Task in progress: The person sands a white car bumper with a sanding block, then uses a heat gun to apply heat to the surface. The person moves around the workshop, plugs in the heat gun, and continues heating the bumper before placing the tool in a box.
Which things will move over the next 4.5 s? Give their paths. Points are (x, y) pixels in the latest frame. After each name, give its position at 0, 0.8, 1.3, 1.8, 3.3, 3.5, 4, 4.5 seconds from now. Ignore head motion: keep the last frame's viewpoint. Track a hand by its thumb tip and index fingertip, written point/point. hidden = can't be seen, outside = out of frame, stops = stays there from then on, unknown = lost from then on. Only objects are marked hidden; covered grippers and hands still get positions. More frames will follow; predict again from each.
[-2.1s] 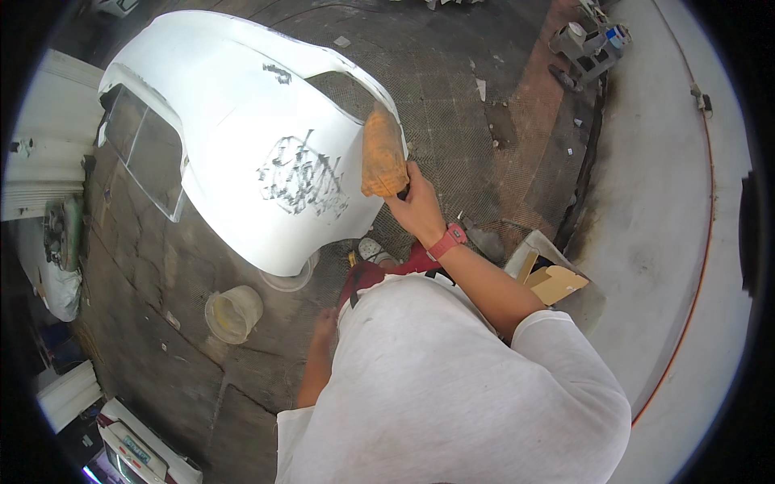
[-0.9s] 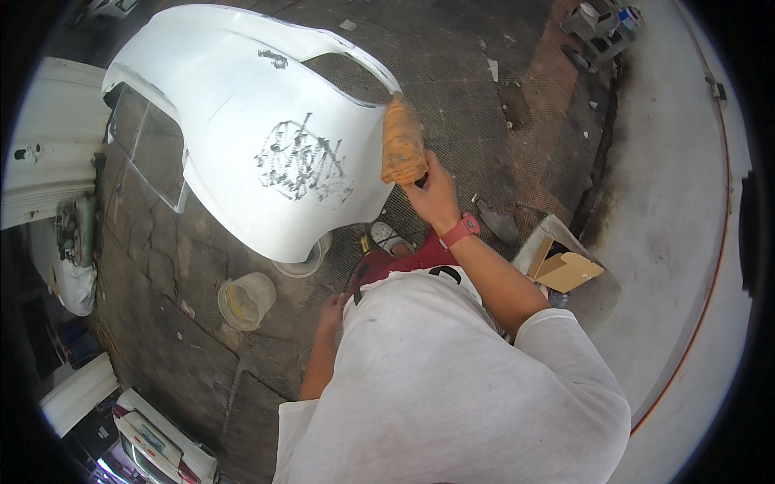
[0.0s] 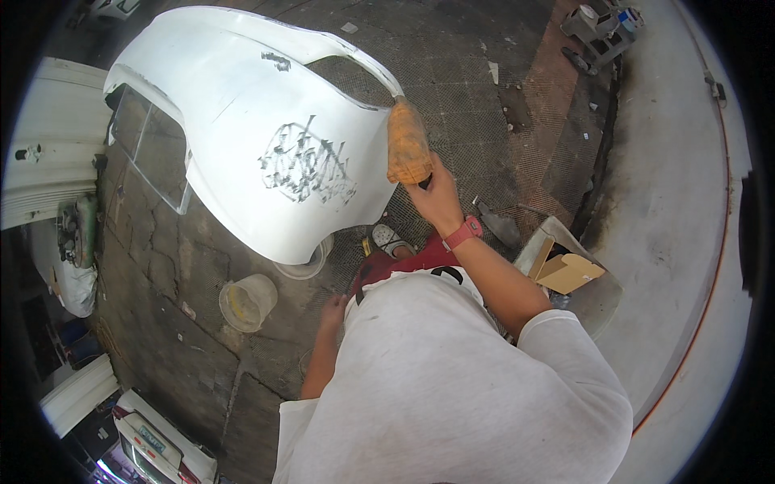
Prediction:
orange heat gun: (408, 144) (355, 108) (402, 145) (409, 148) (445, 92) (457, 114) (414, 145) (413, 150)
right hand: (404, 176)/(414, 156) (355, 147)/(368, 124) (398, 177)/(408, 158) (404, 182)/(415, 161) (433, 107)/(430, 106) (445, 133)/(443, 131) (412, 176)/(418, 156) (413, 181)/(420, 160)

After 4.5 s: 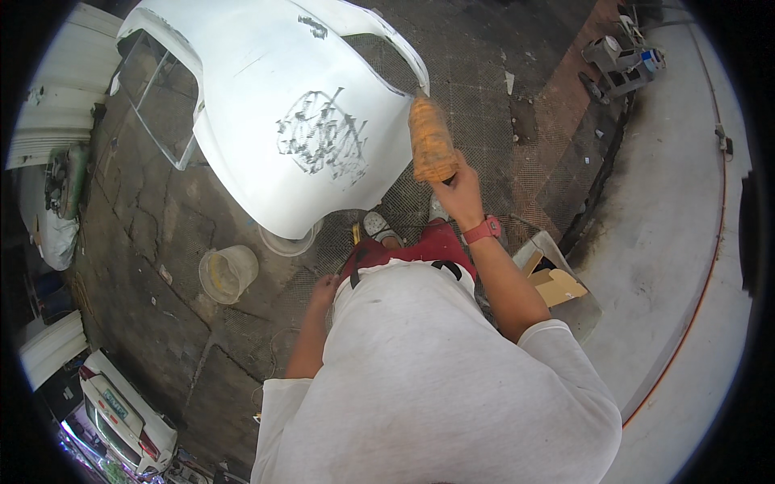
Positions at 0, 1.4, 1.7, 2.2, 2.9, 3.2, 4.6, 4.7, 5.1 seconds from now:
orange heat gun: (432, 142) (432, 143) (431, 136) (393, 89) (482, 118) (467, 128) (443, 138) (443, 137) (419, 141)
right hand: (428, 172)/(438, 153) (426, 173)/(438, 156) (424, 166)/(437, 146) (389, 123)/(402, 106) (471, 133)/(467, 131) (449, 156)/(453, 152) (436, 166)/(446, 146) (435, 166)/(445, 146) (424, 172)/(438, 146)

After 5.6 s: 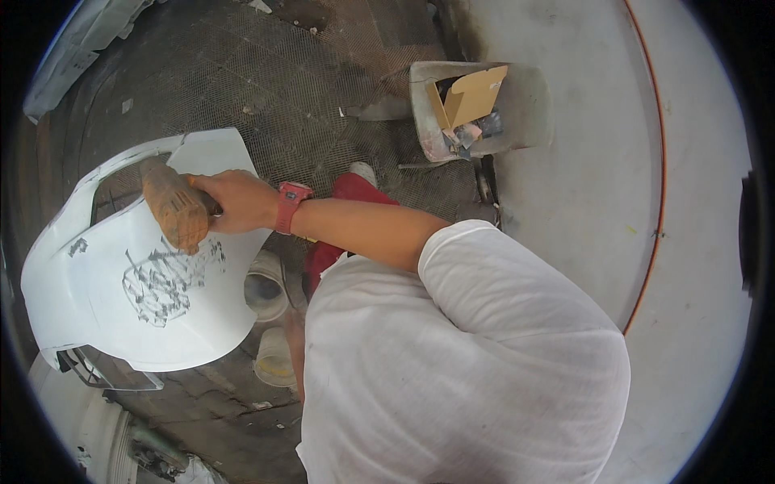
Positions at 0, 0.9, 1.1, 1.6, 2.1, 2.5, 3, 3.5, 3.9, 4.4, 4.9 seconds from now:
orange heat gun: (177, 207) (479, 153) (503, 163) (485, 130) (485, 108) (496, 131) (493, 127) (496, 122) (496, 122) (496, 122) hidden
left hand: (294, 308)/(300, 307) (361, 247)/(347, 242) (414, 196)/(402, 178) (379, 297)/(368, 296) (416, 237)/(404, 235) (403, 271)/(392, 271) (417, 206)/(406, 204) (435, 97)/(426, 87) (432, 94)/(426, 87) (431, 118)/(423, 106) (425, 138)/(416, 123)
right hand: (204, 228)/(188, 184) (457, 164)/(460, 162) (485, 171)/(490, 171) (470, 156)/(481, 143) (472, 130)/(487, 120) (495, 157)/(499, 140) (494, 144)/(496, 138) (459, 124)/(475, 122) (442, 120)/(469, 119) (444, 137)/(473, 133) (451, 148)/(469, 143)

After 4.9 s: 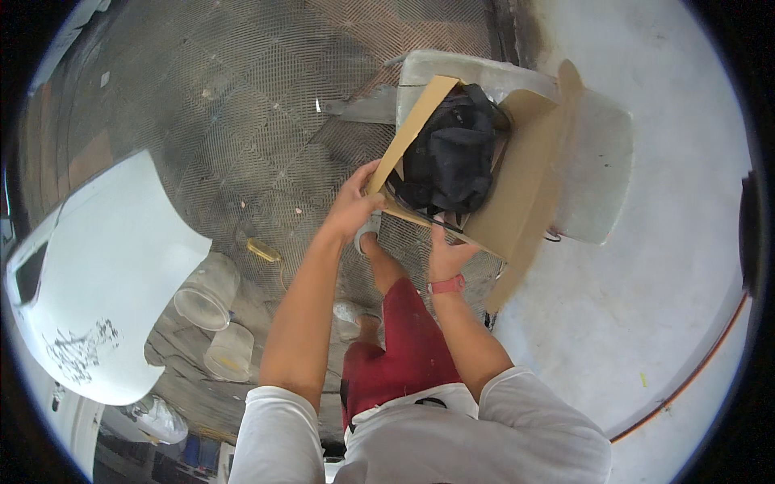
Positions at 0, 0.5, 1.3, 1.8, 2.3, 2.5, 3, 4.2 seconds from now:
brown cardboard box with lid: (470, 169) (440, 298) (289, 482) (280, 479) outside outside (246, 482) (193, 468)
left hand: (383, 204)/(383, 165) (328, 346)/(311, 294) (326, 464)/(311, 453) (309, 468)/(306, 460) outside/(285, 476) (283, 481)/(279, 475) (260, 475)/(259, 471) (202, 465)/(201, 461)
right hand: (433, 220)/(469, 213) (407, 338)/(430, 319) (327, 482)/(291, 483) (295, 480)/(274, 478) outside outside (247, 481)/(239, 480) (193, 468)/(187, 465)

